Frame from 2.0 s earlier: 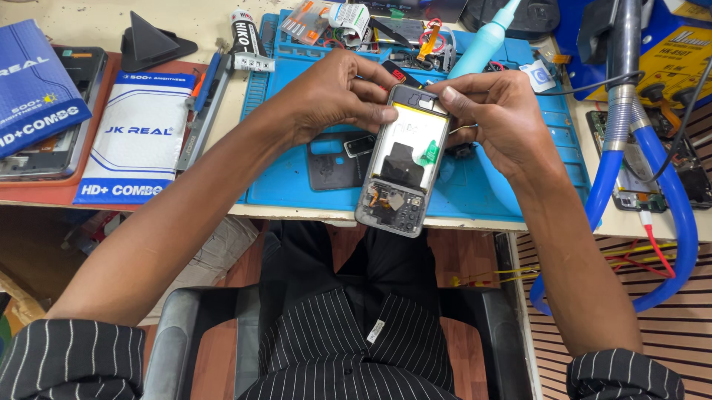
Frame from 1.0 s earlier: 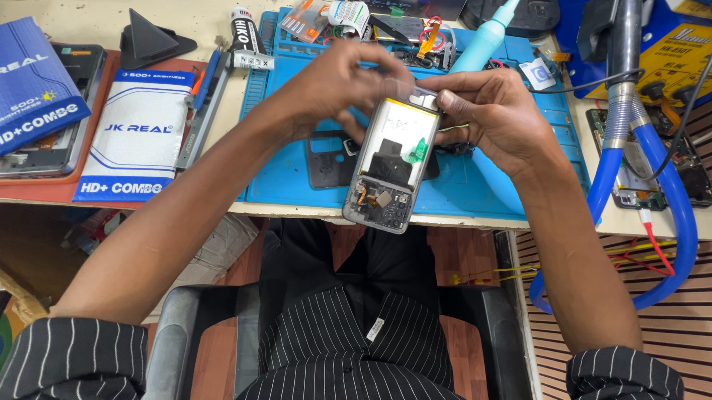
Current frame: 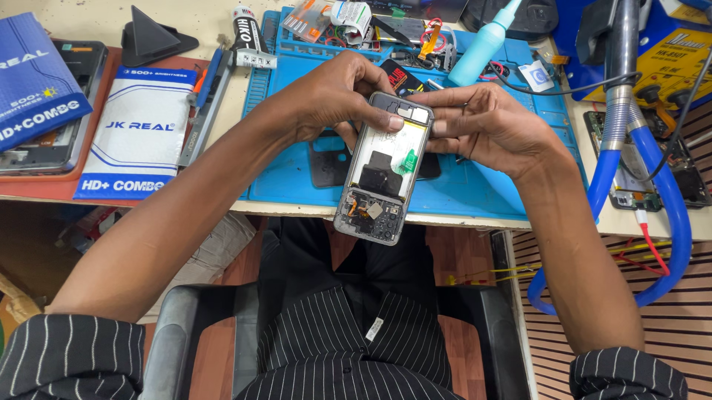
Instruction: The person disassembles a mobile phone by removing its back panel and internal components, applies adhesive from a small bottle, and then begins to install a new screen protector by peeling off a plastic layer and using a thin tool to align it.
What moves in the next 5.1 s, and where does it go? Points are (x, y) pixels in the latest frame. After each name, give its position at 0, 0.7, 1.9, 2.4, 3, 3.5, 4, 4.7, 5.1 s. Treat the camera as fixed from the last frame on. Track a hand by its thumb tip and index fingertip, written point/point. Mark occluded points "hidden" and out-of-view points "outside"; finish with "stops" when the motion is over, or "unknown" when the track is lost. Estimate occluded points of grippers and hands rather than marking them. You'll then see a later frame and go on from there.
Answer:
opened smartphone with exposed battery: (384, 168) (383, 167) (385, 176) (379, 179) (397, 169) (468, 107) (453, 115) stops
left hand: (398, 129)/(392, 112) (398, 127)/(391, 109) (403, 132)/(395, 120) (400, 136)/(392, 113) (392, 123)/(414, 101) (401, 101)/(416, 101) (415, 96)/(412, 112) (413, 87)/(408, 107) (399, 86)/(399, 102)
right hand: (437, 126)/(411, 100) (443, 113)/(415, 101) (436, 133)/(441, 137) (434, 133)/(435, 136) (470, 71)/(451, 118) (484, 70)/(487, 51) (474, 79)/(471, 71) stops

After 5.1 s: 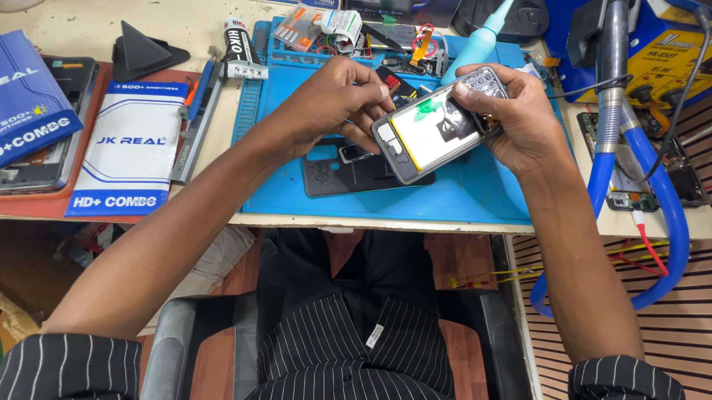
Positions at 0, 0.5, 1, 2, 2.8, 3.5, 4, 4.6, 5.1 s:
opened smartphone with exposed battery: (439, 124) (443, 125) (446, 124) (440, 127) (436, 133) (434, 128) (431, 128) (432, 126) (420, 130)
left hand: (389, 95)/(389, 110) (397, 114)/(392, 111) (386, 118)/(402, 113) (402, 116)/(398, 119) (400, 117)/(393, 124) (407, 104)/(392, 114) (402, 106)/(392, 115) (394, 102)/(399, 105) (407, 105)/(383, 120)
right hand: (459, 89)/(459, 77) (462, 90)/(464, 74) (465, 90)/(468, 74) (459, 91)/(463, 77) (455, 96)/(455, 81) (454, 90)/(455, 80) (454, 91)/(453, 76) (458, 91)/(459, 71) (445, 98)/(447, 75)

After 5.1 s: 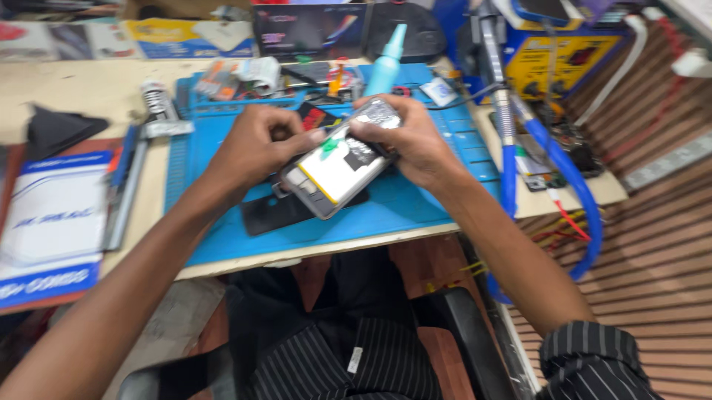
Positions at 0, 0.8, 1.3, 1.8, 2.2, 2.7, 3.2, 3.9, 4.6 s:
opened smartphone with exposed battery: (342, 158) (322, 155) (322, 155) (322, 155) (325, 158) stops
left hand: (323, 139)/(307, 155) (295, 142)/(289, 138) (292, 131)/(283, 131) (290, 127)/(283, 128) (273, 108)/(270, 114) (244, 91)/(250, 100) (197, 71)/(216, 90) (301, 165)/(308, 150) (294, 123)/(293, 88)
right hand: (355, 127)/(354, 106) (327, 125)/(330, 106) (329, 122)/(332, 107) (332, 122)/(335, 106) (335, 125)/(338, 107) (336, 128)/(339, 108) stops

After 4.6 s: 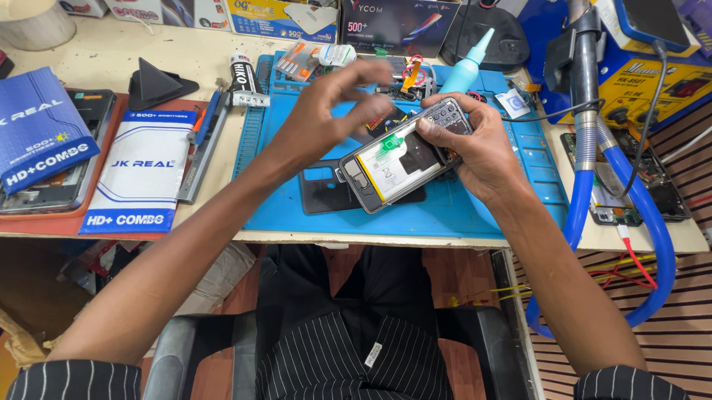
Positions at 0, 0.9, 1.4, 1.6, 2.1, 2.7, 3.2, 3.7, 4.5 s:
opened smartphone with exposed battery: (404, 154) (397, 166) (387, 179) (391, 169) (386, 175) (387, 178) (389, 176) (386, 185) (387, 184)
left hand: (385, 112)/(389, 77) (389, 143)/(396, 128) (398, 127)/(381, 139) (383, 137)/(387, 133) (395, 125)/(383, 136) (396, 132)/(383, 139) (394, 136)/(384, 141) (400, 132)/(384, 143) (395, 136)/(383, 144)
right hand: (422, 126)/(425, 105) (410, 142)/(409, 107) (395, 155)/(387, 119) (402, 145)/(395, 112) (396, 147)/(388, 116) (396, 153)/(388, 121) (399, 153)/(392, 119) (395, 161)/(384, 127) (391, 164)/(386, 121)

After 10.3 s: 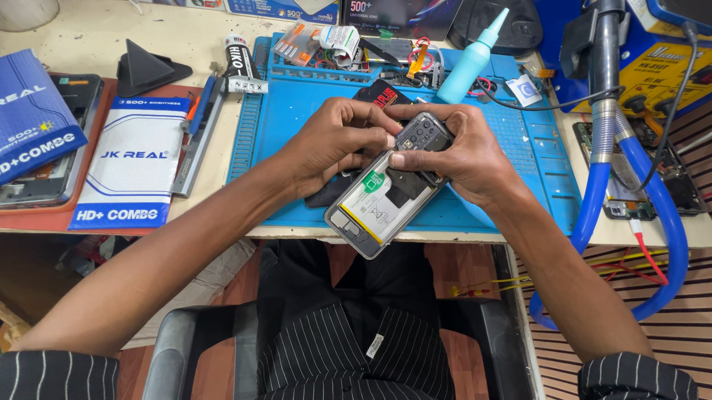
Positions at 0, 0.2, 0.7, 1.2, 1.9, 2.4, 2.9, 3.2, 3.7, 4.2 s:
opened smartphone with exposed battery: (389, 184) (388, 185) (389, 190) (391, 186) (388, 184) (391, 179) (390, 184) (387, 194) (378, 198) (378, 208)
left hand: (389, 138)/(395, 135) (403, 129)/(389, 143) (401, 130)/(395, 139) (392, 136)/(400, 131) (396, 136)/(381, 132) (391, 112)/(388, 118) (389, 108)/(386, 103) (402, 136)/(396, 136) (415, 114)/(401, 132) (410, 134)/(402, 138)
right hand: (396, 162)/(388, 114) (392, 165)/(384, 115) (392, 171)/(384, 116) (396, 166)/(389, 112) (394, 167)/(390, 112) (397, 161)/(394, 110) (393, 172)/(393, 96) (384, 185)/(401, 67) (382, 184)/(401, 62) (380, 191)/(392, 71)

